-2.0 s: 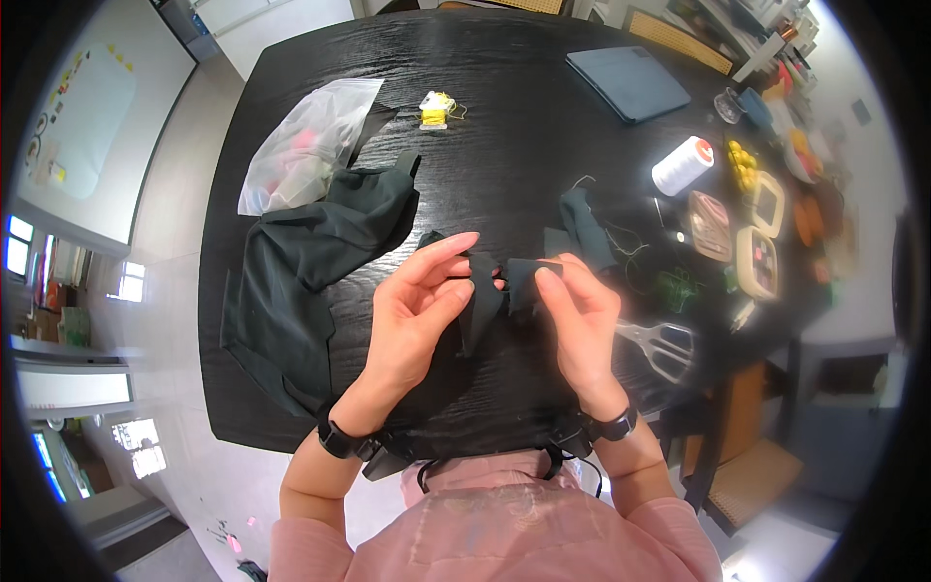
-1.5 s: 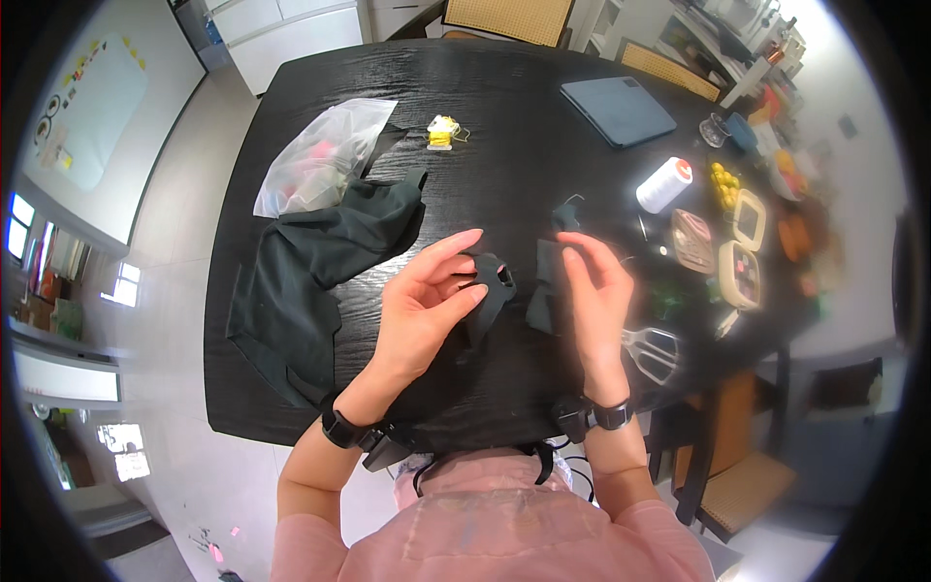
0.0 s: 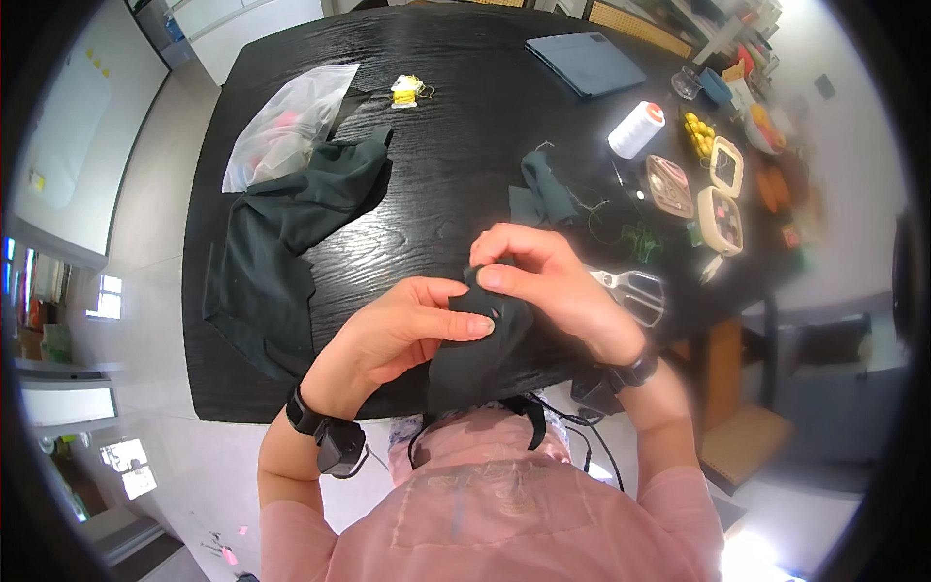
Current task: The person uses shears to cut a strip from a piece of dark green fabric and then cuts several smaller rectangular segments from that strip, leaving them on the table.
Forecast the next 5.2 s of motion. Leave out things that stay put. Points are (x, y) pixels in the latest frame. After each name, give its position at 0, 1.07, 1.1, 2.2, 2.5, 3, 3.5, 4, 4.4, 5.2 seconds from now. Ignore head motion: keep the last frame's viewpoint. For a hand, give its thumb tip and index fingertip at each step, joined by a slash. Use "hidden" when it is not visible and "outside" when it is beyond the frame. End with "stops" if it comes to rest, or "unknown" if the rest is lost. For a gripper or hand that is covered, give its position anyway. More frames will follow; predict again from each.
silver metal shears: (617, 287) (622, 309) (619, 318) (609, 319) (608, 318) (592, 316) (594, 319) (596, 329) (594, 337) (585, 340)
dark green fabric piece with a hole: (483, 343) (476, 298) (474, 298) (471, 308) (472, 310) (484, 309) (479, 305) stops
left hand: (479, 323)/(493, 302) (470, 273)/(486, 276) (467, 273)/(485, 277) (464, 272)/(478, 277) (468, 278)/(484, 277) (480, 293)/(490, 293) (471, 285)/(488, 288) (472, 281)/(491, 289) stops
right hand: (482, 278)/(480, 276) (617, 339)/(647, 324) (613, 347)/(644, 325) (623, 350)/(650, 305) (628, 346)/(647, 302) (613, 347)/(632, 296) (612, 351)/(634, 307) (610, 361)/(638, 325) (601, 377)/(634, 349) (593, 375)/(618, 341)

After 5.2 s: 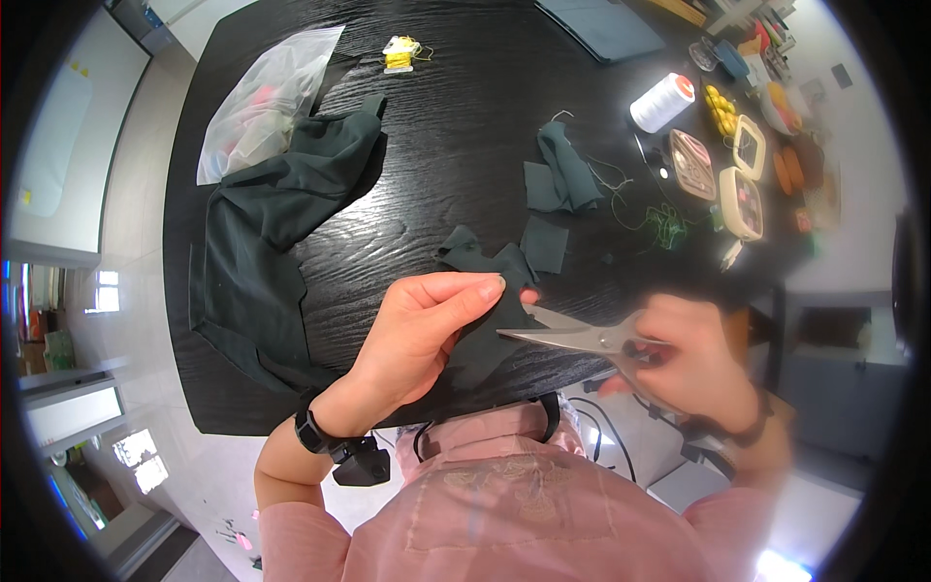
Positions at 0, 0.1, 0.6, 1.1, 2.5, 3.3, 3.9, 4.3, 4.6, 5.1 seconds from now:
silver metal shears: (611, 342) (610, 340) (614, 347) (612, 349) (612, 365) (620, 356) (617, 357) (617, 362) (614, 355) (602, 346)
dark green fabric piece with a hole: (495, 313) (495, 312) (494, 318) (499, 315) (500, 314) (504, 302) (507, 300) (509, 289) (511, 295) (519, 291)
left hand: (488, 281)/(517, 289) (486, 280)/(515, 287) (488, 285)/(517, 292) (486, 284)/(519, 282) (492, 288)/(517, 279) (513, 327)/(530, 290) (496, 317)/(520, 280) (498, 302)/(511, 284) (515, 323)/(526, 302) (526, 343)/(537, 326)
right hand: (617, 379)/(646, 344) (627, 366)/(653, 345) (634, 368)/(652, 353) (612, 389)/(646, 371) (617, 402)/(634, 387) (623, 398)/(634, 393) (616, 398)/(629, 393) (619, 404)/(629, 404) (606, 397)/(625, 389) (599, 393)/(625, 344)

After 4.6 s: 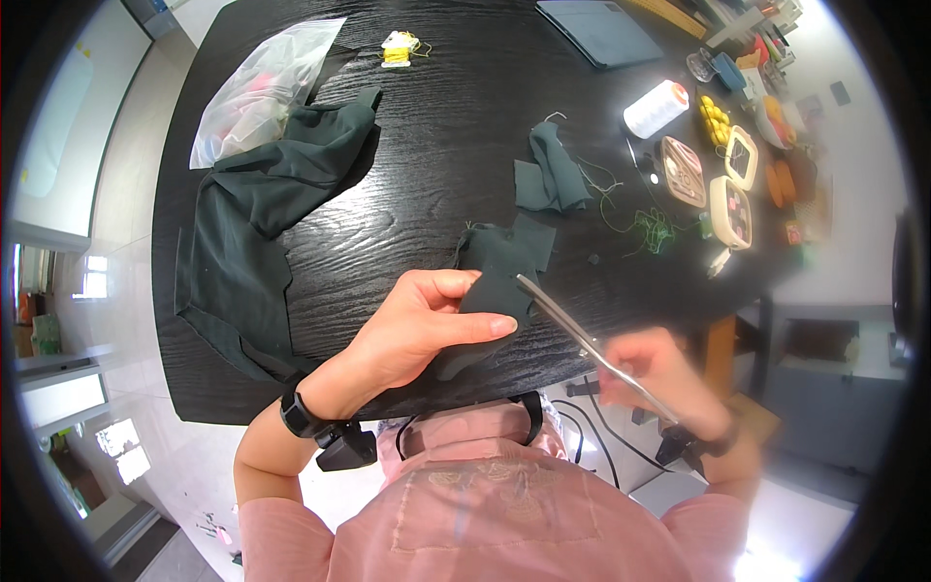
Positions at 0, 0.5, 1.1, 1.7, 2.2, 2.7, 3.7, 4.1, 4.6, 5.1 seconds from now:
silver metal shears: (598, 355) (586, 345) (603, 362) (617, 373) (625, 360) (631, 362) (611, 368) (611, 370) (614, 374) (621, 361)
dark green fabric piece with a hole: (496, 290) (504, 287) (512, 305) (521, 313) (521, 308) (522, 316) (527, 304) stops
left hand: (499, 317)/(511, 297) (510, 339)/(521, 323) (504, 338)/(506, 309) (505, 338)/(525, 312) (518, 324)/(533, 299) (503, 310)/(517, 287) (509, 307)/(521, 289) (517, 307)/(525, 297) (525, 324)/(530, 326) (521, 340)/(534, 314)
right hand: (589, 396)/(608, 389) (582, 392)/(609, 344) (606, 394)/(630, 362) (622, 396)/(649, 373) (617, 396)/(657, 366) (627, 388)/(662, 369) (603, 394)/(644, 387) (602, 390)/(644, 388) (609, 395)/(648, 392) (625, 384)/(663, 372)

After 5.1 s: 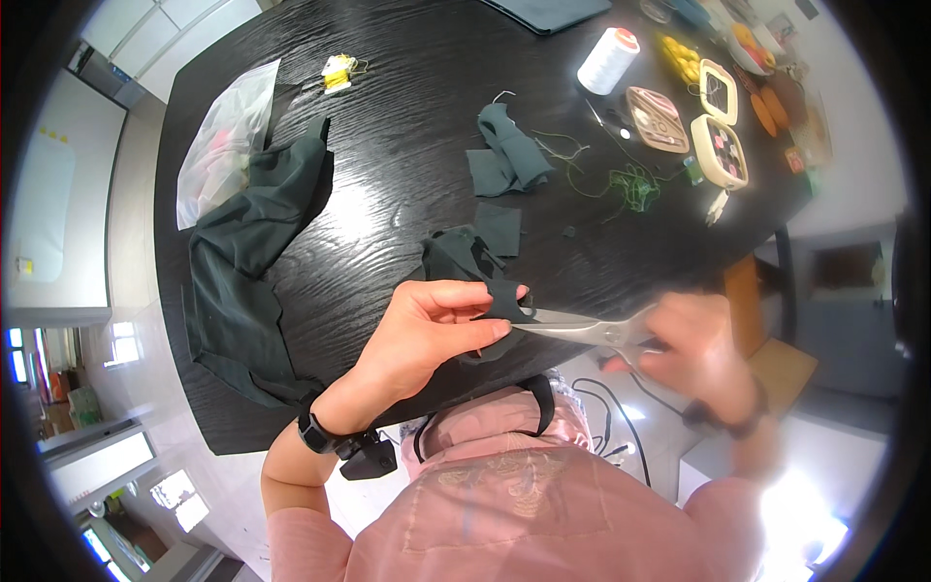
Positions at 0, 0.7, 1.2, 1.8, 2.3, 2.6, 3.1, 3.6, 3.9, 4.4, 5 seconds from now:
dark green fabric piece with a hole: (499, 295) (498, 296) (496, 293) (499, 298) (495, 294) (491, 288) (485, 280) stops
left hand: (497, 331)/(506, 302) (495, 337)/(508, 286) (500, 339)/(510, 276) (500, 344)/(510, 280) (509, 340)/(511, 270) (507, 338)/(506, 268) (501, 329)/(498, 261) (496, 323)/(493, 259) (489, 316)/(483, 256) (492, 316)/(490, 265) (494, 322)/(496, 281)
right hand: (625, 358)/(664, 339) (642, 354)/(663, 342) (633, 358)/(650, 345) (616, 366)/(659, 335) (633, 356)/(652, 345) (621, 359)/(646, 352) (603, 357)/(639, 349) (620, 358)/(640, 354) (615, 353)/(644, 349) (612, 354)/(649, 338) (617, 353)/(657, 332)

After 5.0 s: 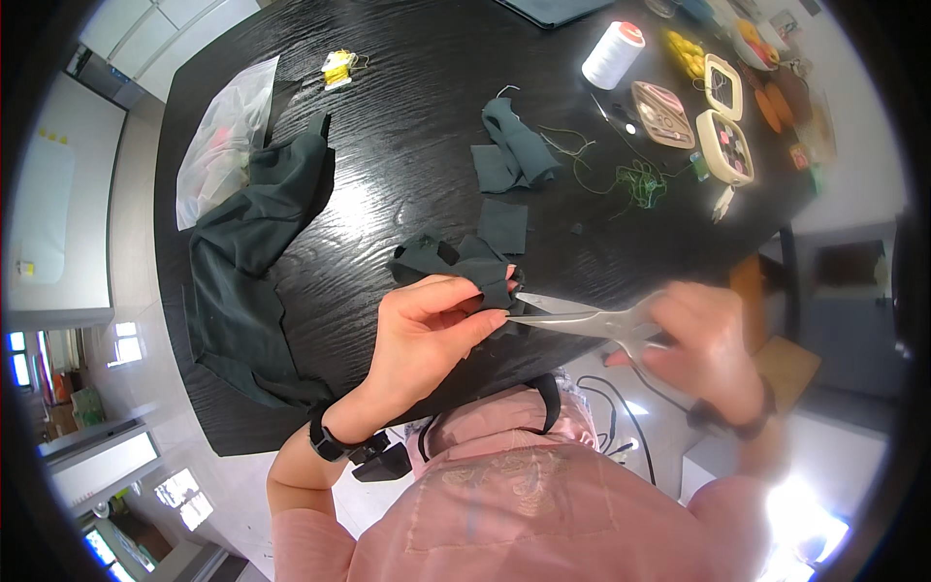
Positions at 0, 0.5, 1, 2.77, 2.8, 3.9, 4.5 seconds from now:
silver metal shears: (615, 326) (612, 327) (609, 332) (589, 347) (589, 347) (578, 346) (577, 345)
left hand: (500, 321)/(502, 279) (501, 329)/(511, 277) (494, 315)/(504, 262) (503, 324)/(500, 260) (503, 323)/(500, 260) (504, 321)/(500, 261) (503, 317)/(495, 253)
right hand: (625, 352)/(665, 330) (623, 357)/(656, 325) (610, 360)/(646, 340) (576, 383)/(626, 365) (576, 384)/(622, 364) (561, 382)/(605, 366) (560, 383)/(601, 362)

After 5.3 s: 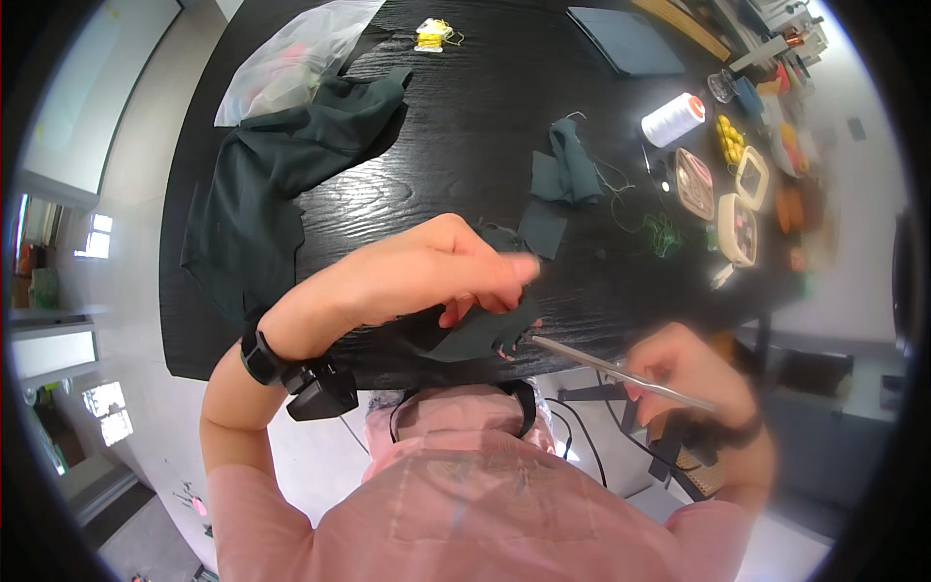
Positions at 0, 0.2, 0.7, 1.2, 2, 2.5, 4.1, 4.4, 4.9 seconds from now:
silver metal shears: (618, 372) (620, 362) (622, 360) (625, 356) (623, 350) (623, 356) (621, 371) (615, 373) (604, 367)
dark green fabric piece with a hole: (486, 329) (495, 298) (487, 322) (498, 340) (500, 324) (495, 329) (488, 349) (487, 348) (495, 345)
left hand: (529, 266)/(509, 310) (509, 323)/(519, 324) (516, 288)/(505, 313) (523, 330)/(536, 315) (489, 359)/(530, 318) (477, 373)/(528, 328) (465, 383)/(529, 354) (457, 380)/(524, 356) (464, 374)/(531, 348)
right hand: (628, 427)/(641, 399) (627, 421)/(642, 394) (634, 417)/(644, 392) (640, 413)/(652, 392) (642, 402)/(654, 383) (645, 405)/(652, 389) (640, 421)/(684, 385) (636, 423)/(680, 387) (625, 414)/(660, 390)

